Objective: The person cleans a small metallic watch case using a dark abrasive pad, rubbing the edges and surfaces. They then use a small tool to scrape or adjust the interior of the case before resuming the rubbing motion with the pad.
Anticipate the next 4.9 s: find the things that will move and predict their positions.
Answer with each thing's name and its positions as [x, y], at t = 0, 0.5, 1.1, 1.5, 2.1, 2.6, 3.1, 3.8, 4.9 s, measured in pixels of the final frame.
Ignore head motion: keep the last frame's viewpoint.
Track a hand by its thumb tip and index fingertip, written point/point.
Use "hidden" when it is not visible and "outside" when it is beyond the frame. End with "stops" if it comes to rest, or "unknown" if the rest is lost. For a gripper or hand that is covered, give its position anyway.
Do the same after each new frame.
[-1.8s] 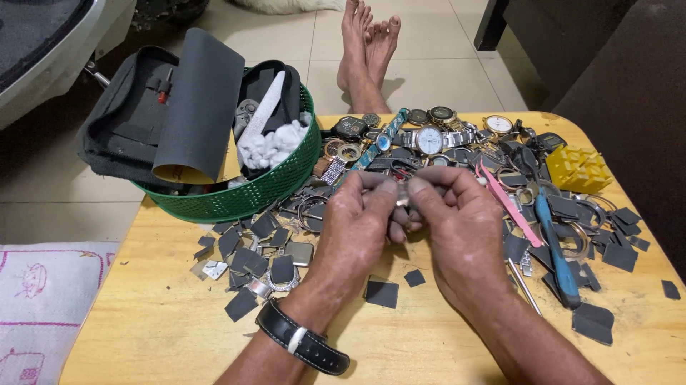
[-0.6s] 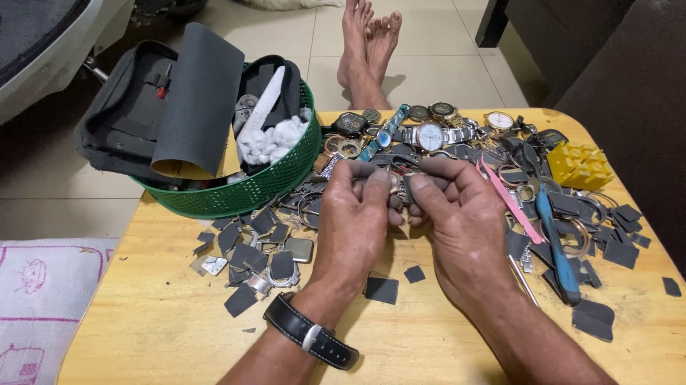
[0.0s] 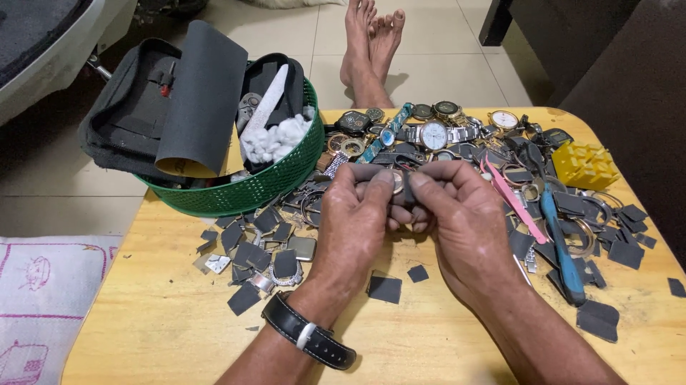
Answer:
left hand: [388, 179]/[388, 174] [385, 180]/[391, 176] [390, 176]/[400, 191] [384, 175]/[398, 184] [400, 179]/[397, 186] [388, 184]/[392, 180] [388, 183]/[397, 184] stops
right hand: [418, 185]/[417, 175] [407, 193]/[409, 179] [411, 189]/[415, 176] [406, 194]/[405, 185] [408, 192]/[409, 183] [410, 193]/[408, 185] [409, 193]/[408, 185] [416, 185]/[413, 176] [409, 187]/[409, 180]

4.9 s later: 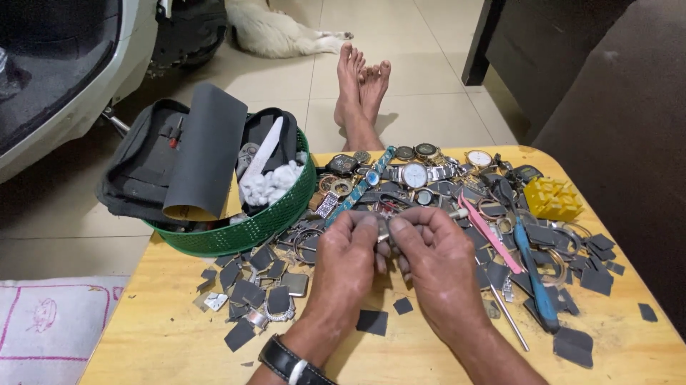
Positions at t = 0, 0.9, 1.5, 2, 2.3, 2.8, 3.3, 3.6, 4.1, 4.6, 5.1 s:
small metallic watch case: [382, 230] [391, 238] [390, 240] [372, 225] [372, 227] [378, 225] [374, 227] [365, 220] [377, 235] [378, 234] [363, 222]
small dark abrasive pad: [390, 229] [395, 230] [396, 227] [417, 248] [417, 248] [417, 248] hidden hidden hidden hidden hidden
blue-handled sanding tool: [533, 273] [533, 273] [533, 273] [533, 273] [514, 252] [488, 222] [445, 250] [445, 253] [443, 255] [442, 254] [449, 257]
left hand: [373, 222]/[385, 227] [383, 227]/[390, 229] [380, 234]/[393, 233] [364, 226]/[366, 214] [368, 232]/[376, 217] [384, 230]/[385, 220] [384, 238]/[378, 226] [368, 228]/[366, 206] [386, 241]/[389, 225] [387, 241]/[396, 230] [360, 226]/[362, 209]
right hand: [394, 229]/[394, 222] [400, 232]/[401, 221] [405, 221]/[404, 215] [430, 228]/[419, 216] [508, 207]/[520, 199] [482, 210]/[487, 197] [414, 238]/[409, 217] [407, 238]/[400, 221] [407, 242]/[403, 226] [404, 238]/[403, 226] [409, 242]/[413, 231]

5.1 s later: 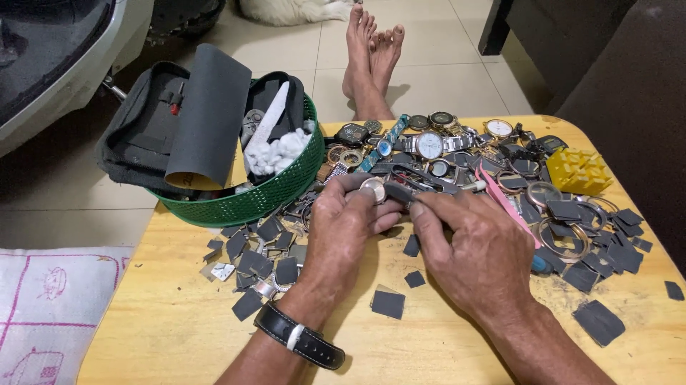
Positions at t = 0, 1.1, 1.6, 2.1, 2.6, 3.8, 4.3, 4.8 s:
small metallic watch case: [372, 190] [386, 196] [379, 190] [377, 192] [397, 199] [378, 190] hidden hidden
left hand: [369, 194]/[371, 176] [384, 200]/[385, 169] [366, 193]/[378, 163] [381, 196]/[382, 166] [404, 212]/[400, 184] [369, 187]/[380, 173] [400, 206]/[419, 188] [382, 144]/[369, 124]
right hand: [422, 211]/[425, 200] [428, 207]/[426, 197] [426, 210]/[421, 203] [430, 213]/[426, 209] [431, 203]/[428, 197] [414, 227]/[413, 216] [430, 222]/[435, 205] [429, 223]/[433, 211]

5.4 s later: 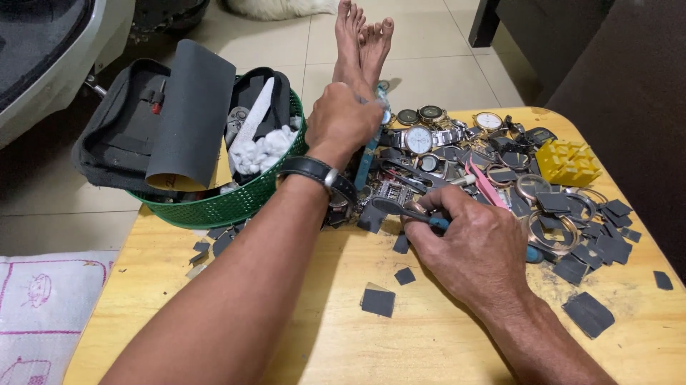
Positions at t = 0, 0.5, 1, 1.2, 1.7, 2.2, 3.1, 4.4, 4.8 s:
small metallic watch case: hidden hidden [419, 201] [419, 201] [419, 201] [419, 201] [419, 201] [406, 225] [387, 201]
blue-handled sanding tool: [446, 225] [448, 223] [449, 222] [450, 221] [448, 222] [450, 222] [453, 222] [460, 196] [457, 212]
turquoise-strap wristwatch: [383, 115] [382, 127] [379, 128] [379, 129] [374, 133] stops
left hand: [363, 104]/[333, 12] [363, 122]/[366, 122] [370, 180]/[352, 182] [360, 181]/[346, 186] [320, 169]/[316, 172] [354, 161]/[348, 150] [374, 164]/[384, 169] [406, 239]/[394, 230] [397, 213]/[387, 197]
right hand: [419, 221]/[425, 206] [421, 218]/[426, 200] [423, 216]/[430, 201] [423, 217]/[430, 200] [421, 217]/[430, 202] [422, 217]/[430, 203] [426, 213]/[431, 198] [428, 172]/[435, 172] [437, 188]/[433, 195]

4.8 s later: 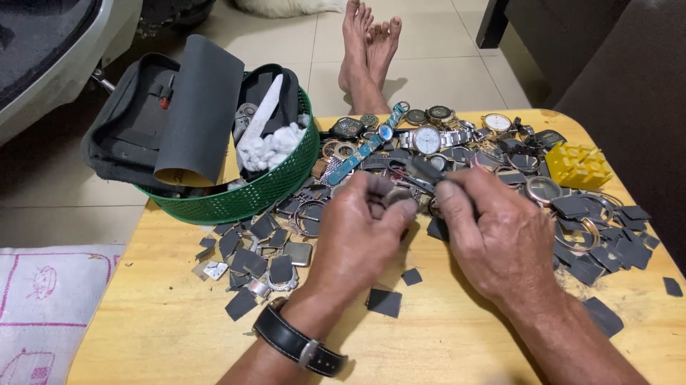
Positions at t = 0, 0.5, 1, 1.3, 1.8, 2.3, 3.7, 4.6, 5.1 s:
small metallic watch case: [399, 199] [391, 191] [382, 185] [384, 188] [383, 189] [366, 187] [422, 232] [401, 206] [404, 213]
small dark abrasive pad: [437, 229] [437, 229] [437, 229] [437, 229] [434, 227] [429, 207] [417, 198] [414, 204] [410, 205]
blue-handled sanding tool: [473, 210] [468, 217] [472, 218] [541, 190] [536, 210] stops
left hand: [410, 211]/[399, 195] [399, 201]/[392, 182] [373, 184]/[378, 161] [382, 186]/[374, 172] [381, 187]/[380, 171] [361, 188]/[358, 159] [418, 221]/[419, 215] [394, 202]/[406, 196] [393, 208]/[408, 201]
right hand: [451, 187]/[446, 194] [432, 200]/[432, 194] [437, 200]/[432, 202] [506, 164]/[515, 149] [439, 234]/[445, 216] [440, 213]/[441, 188] [426, 200]/[426, 191] [420, 211]/[420, 201] [421, 206]/[420, 198]

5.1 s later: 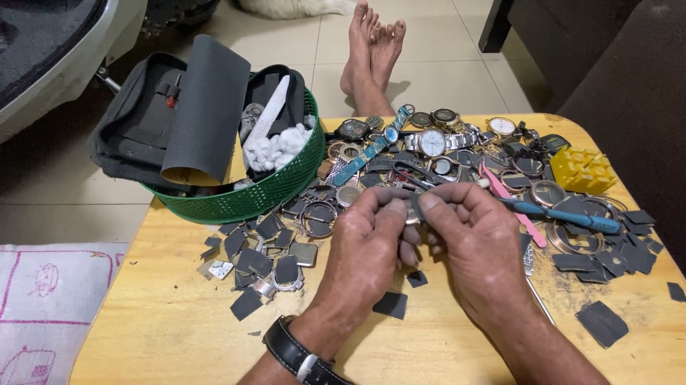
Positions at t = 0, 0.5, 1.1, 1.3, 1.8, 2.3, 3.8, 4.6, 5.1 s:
small metallic watch case: [411, 213] [410, 214] [403, 211] [404, 211] [401, 202] [400, 204] [405, 201] [407, 203] [421, 215]
small dark abrasive pad: [418, 205] [415, 206] [409, 204] [410, 205] [411, 203] [411, 204] [415, 202] [411, 198] [426, 194]
left hand: [400, 208]/[414, 201] [403, 210]/[415, 204] [394, 203]/[410, 193] [396, 202]/[414, 196] [389, 197]/[404, 188] [392, 197]/[404, 188] [397, 198]/[392, 191] [400, 190]/[398, 190] [412, 207]/[424, 198]
right hand: [427, 207]/[427, 198] [425, 208]/[426, 198] [422, 206]/[421, 199] [423, 203]/[422, 198] [421, 203]/[413, 191] [419, 205]/[418, 194] [423, 203]/[422, 193] [418, 209]/[416, 200] [435, 192]/[426, 188]

